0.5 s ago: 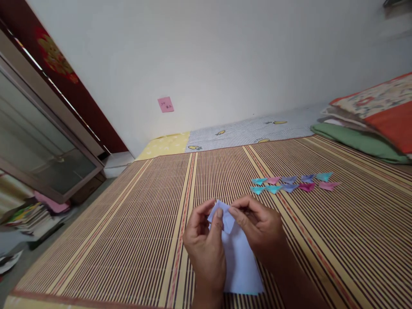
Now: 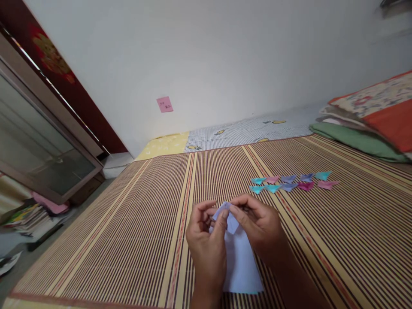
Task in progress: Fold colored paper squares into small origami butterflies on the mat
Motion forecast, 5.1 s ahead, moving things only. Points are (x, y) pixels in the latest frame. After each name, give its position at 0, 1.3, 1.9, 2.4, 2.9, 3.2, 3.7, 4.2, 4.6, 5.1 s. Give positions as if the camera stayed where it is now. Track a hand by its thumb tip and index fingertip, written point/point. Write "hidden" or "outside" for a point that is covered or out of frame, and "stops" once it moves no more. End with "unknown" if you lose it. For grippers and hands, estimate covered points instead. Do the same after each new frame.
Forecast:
folded lavender paper square: (227, 217) (230, 222) (231, 227) (223, 221) (220, 221) (221, 221) (232, 213) (230, 213) (222, 211) (223, 211)
left hand: (224, 209)/(217, 206) (222, 208)/(221, 214) (226, 209)/(224, 212) (214, 206)/(214, 212) (212, 204)/(211, 213) (214, 205)/(213, 212) (220, 213)/(221, 206) (229, 224)/(227, 208) (219, 215)/(216, 208) (218, 214)/(218, 209)
right hand: (230, 206)/(228, 210) (227, 208)/(228, 216) (226, 210)/(227, 218) (218, 224)/(226, 230) (217, 233)/(225, 241) (218, 227)/(227, 236) (230, 207)/(234, 216) (228, 206)/(231, 215) (234, 202)/(227, 193) (232, 212)/(227, 208)

